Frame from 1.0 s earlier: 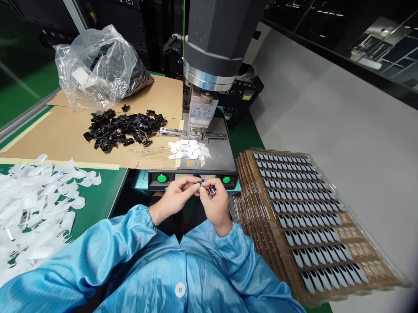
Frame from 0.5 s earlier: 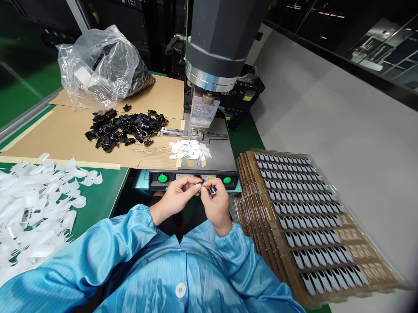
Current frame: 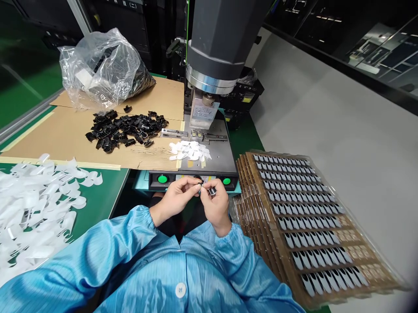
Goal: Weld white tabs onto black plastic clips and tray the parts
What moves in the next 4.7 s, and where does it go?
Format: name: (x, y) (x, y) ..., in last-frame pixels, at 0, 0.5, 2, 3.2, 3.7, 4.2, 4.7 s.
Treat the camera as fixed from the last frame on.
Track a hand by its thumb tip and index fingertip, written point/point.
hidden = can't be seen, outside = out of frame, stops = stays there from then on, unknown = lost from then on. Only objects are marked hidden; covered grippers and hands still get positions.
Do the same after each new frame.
black clip with white tab: (200, 185) (197, 188) (197, 188) (185, 188) (186, 186) (186, 187) (196, 180)
black clip with white tab: (212, 191) (210, 187) (213, 189) (197, 195) (194, 194) (194, 193) (210, 186)
left hand: (200, 187)/(200, 184) (197, 181)/(196, 183) (195, 183)/(196, 184) (188, 171)/(190, 186) (186, 174)/(192, 184) (186, 175)/(192, 186) (198, 184)/(197, 179)
right hand: (204, 187)/(205, 188) (211, 188)/(211, 183) (215, 185)/(214, 180) (190, 193)/(189, 184) (186, 190)/(186, 184) (187, 190)/(186, 190) (201, 182)/(202, 178)

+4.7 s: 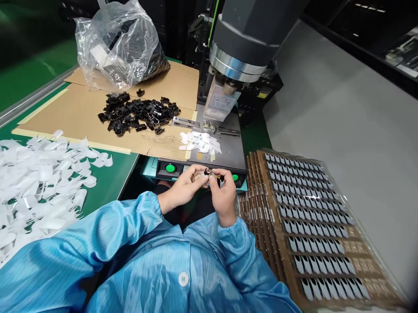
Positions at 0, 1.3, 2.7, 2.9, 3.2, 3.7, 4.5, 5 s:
black clip with white tab: (221, 181) (228, 174) (233, 132) (230, 140) (236, 136) stops
white plastic tab: hidden hidden hidden hidden hidden (185, 140) (208, 123) (209, 122)
white plastic tab: hidden hidden hidden hidden hidden (221, 141) (215, 125) (214, 123)
right hand: (212, 176)/(213, 172) (224, 176)/(227, 168) (232, 137)/(232, 133) (227, 143)/(226, 138) (220, 145)/(218, 140) (223, 144)/(220, 138) (219, 129)/(216, 124) (214, 134)/(213, 123)

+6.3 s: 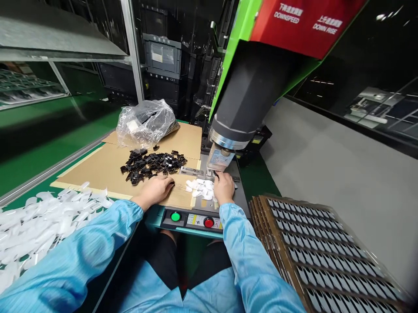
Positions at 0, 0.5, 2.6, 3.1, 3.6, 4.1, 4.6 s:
black plastic clip: (171, 183) (173, 184) hidden hidden (205, 172) (211, 201) (211, 213)
black plastic clip: (216, 175) (214, 175) hidden hidden (211, 174) (217, 202) (217, 214)
right hand: (217, 177)/(215, 173) (218, 182)/(214, 173) (229, 210)/(229, 205) (224, 190)/(227, 182) (212, 174)/(216, 170) (216, 207)/(217, 199) (215, 218)/(217, 210)

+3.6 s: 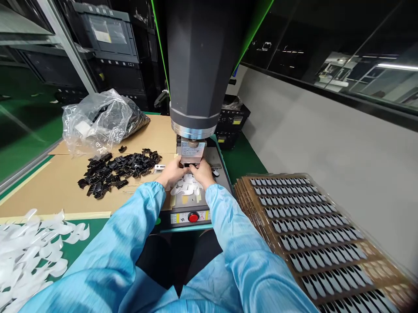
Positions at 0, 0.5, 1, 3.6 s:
black plastic clip: (182, 165) (189, 197) (190, 212) hidden
black plastic clip: (191, 165) (196, 197) (196, 211) (366, 253)
left hand: (193, 168)/(189, 161) (191, 206)/(191, 196) (191, 221)/(191, 209) unknown
right hand: (192, 165)/(195, 160) (196, 203)/(196, 193) (194, 217)/(197, 206) (367, 258)/(371, 253)

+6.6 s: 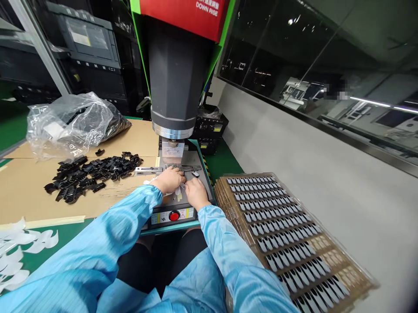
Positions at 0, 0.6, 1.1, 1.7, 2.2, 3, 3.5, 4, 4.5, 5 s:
white plastic tab: hidden (177, 176) (137, 178) (148, 168) (170, 167) stops
white plastic tab: (184, 184) (187, 183) (189, 183) (179, 167) (174, 167) stops
left hand: (179, 183)/(181, 183) (175, 176)/(179, 173) (139, 180)/(132, 178) (146, 170)/(146, 171) (168, 172)/(171, 172) (159, 197)/(154, 180) (134, 178)/(124, 166) (113, 180)/(100, 177) (97, 183)/(100, 179) (112, 194)/(110, 191)
right hand: (186, 185)/(186, 187) (188, 186)/(187, 186) (191, 185)/(189, 184) (181, 169)/(178, 168) (174, 174)/(173, 167) (168, 195)/(177, 175) (169, 189)/(180, 172) (170, 187)/(180, 172) (167, 183)/(171, 171) (121, 191)/(124, 186)

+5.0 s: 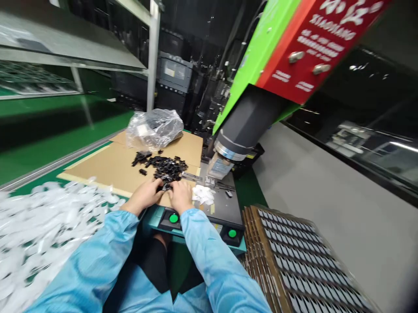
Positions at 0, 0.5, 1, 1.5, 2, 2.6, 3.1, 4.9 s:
black plastic clip: hidden (164, 186) (182, 202) (193, 187) (209, 181) (212, 182) hidden (209, 175)
black plastic clip: (168, 187) (212, 195) (234, 211) (233, 210) (213, 183) (216, 183) hidden hidden
left hand: (164, 191)/(162, 187) (166, 186)/(164, 183) (181, 204)/(180, 202) (193, 189)/(193, 186) (208, 186)/(209, 181) (183, 213)/(188, 195) (174, 219)/(184, 199) (210, 180)/(209, 175)
right hand: (169, 191)/(172, 186) (210, 197)/(210, 191) (233, 214)/(231, 210) (233, 212)/(232, 207) (213, 187)/(214, 182) (231, 213)/(231, 206) (231, 217)/(229, 213) unknown

